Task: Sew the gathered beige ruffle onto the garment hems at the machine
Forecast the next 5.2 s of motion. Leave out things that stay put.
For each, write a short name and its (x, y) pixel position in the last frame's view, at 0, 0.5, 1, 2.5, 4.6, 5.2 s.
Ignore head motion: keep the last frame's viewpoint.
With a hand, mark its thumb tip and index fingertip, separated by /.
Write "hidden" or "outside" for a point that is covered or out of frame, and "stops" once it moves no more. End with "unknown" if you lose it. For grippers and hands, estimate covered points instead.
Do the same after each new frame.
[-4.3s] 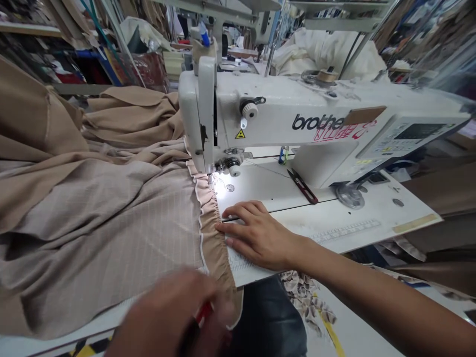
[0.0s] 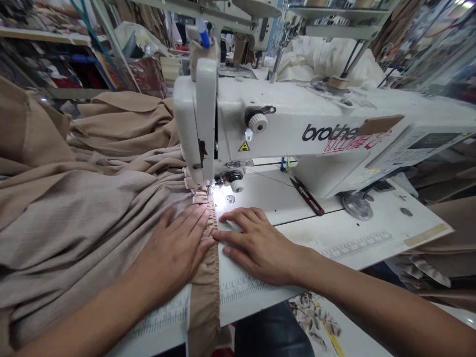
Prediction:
beige garment with pale inner side: (93, 223) (108, 218) (109, 215) (109, 218) (32, 247) (32, 247)
gathered beige ruffle strip: (206, 273) (211, 263) (213, 258) (214, 261) outside (108, 346)
red and black thread snips: (306, 195) (306, 195) (306, 195) (306, 195) (231, 326) outside
left hand: (212, 235)/(212, 213) (212, 221)/(209, 199) (213, 243)/(222, 248) (223, 229)/(210, 202) unknown
right hand: (225, 251)/(211, 236) (220, 227)/(211, 221) (234, 211)/(222, 203) (221, 219)/(212, 206) outside/(209, 322) outside

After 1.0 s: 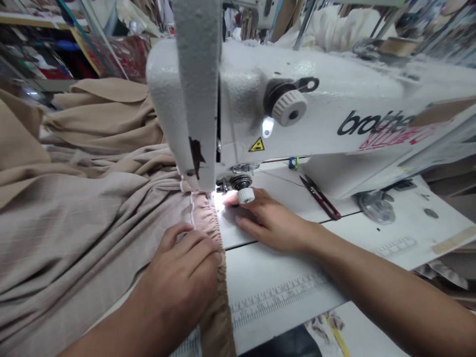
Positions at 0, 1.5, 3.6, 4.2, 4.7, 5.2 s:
beige garment with pale inner side: (82, 233) (89, 231) outside outside outside outside
gathered beige ruffle strip: (214, 278) (216, 279) hidden outside outside outside
red and black thread snips: (320, 196) (320, 196) outside outside outside hidden
left hand: (214, 259)/(225, 263) (225, 241)/(209, 206) unknown
right hand: (238, 217)/(223, 208) (222, 228)/(212, 211) outside unknown

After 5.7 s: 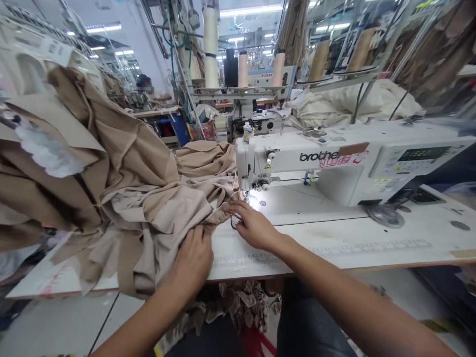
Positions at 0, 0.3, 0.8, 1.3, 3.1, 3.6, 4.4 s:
beige garment with pale inner side: (164, 218) (158, 215) (152, 212) (152, 218) hidden hidden hidden
gathered beige ruffle strip: (219, 215) (190, 256) (177, 271) (190, 272) hidden hidden hidden
red and black thread snips: hidden hidden (201, 208) (207, 278) hidden hidden (342, 215)
left hand: (205, 245)/(215, 238) (175, 273)/(185, 266) (171, 268)/(173, 243) (195, 280)/(196, 249) unknown
right hand: (239, 221)/(226, 210) (221, 213)/(210, 216) (192, 214)/(189, 219) (207, 270)/(217, 299) (336, 198)/(342, 189) unknown

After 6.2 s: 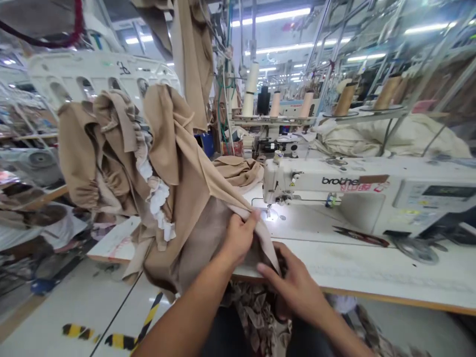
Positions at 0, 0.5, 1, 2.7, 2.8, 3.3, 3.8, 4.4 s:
beige garment with pale inner side: (197, 203) (200, 206) (197, 206) (207, 227) (218, 235) (196, 237) (219, 236) (210, 236)
left hand: (256, 206)/(255, 217) (245, 221)/(239, 228) (241, 230)/(235, 239) (190, 160)/(184, 166) (209, 175)/(209, 177) (249, 245)/(246, 226) (259, 244)/(257, 222) (270, 249)/(270, 253)
right hand: (266, 256)/(266, 245) (242, 246)/(243, 253) (234, 243)/(235, 248) unknown

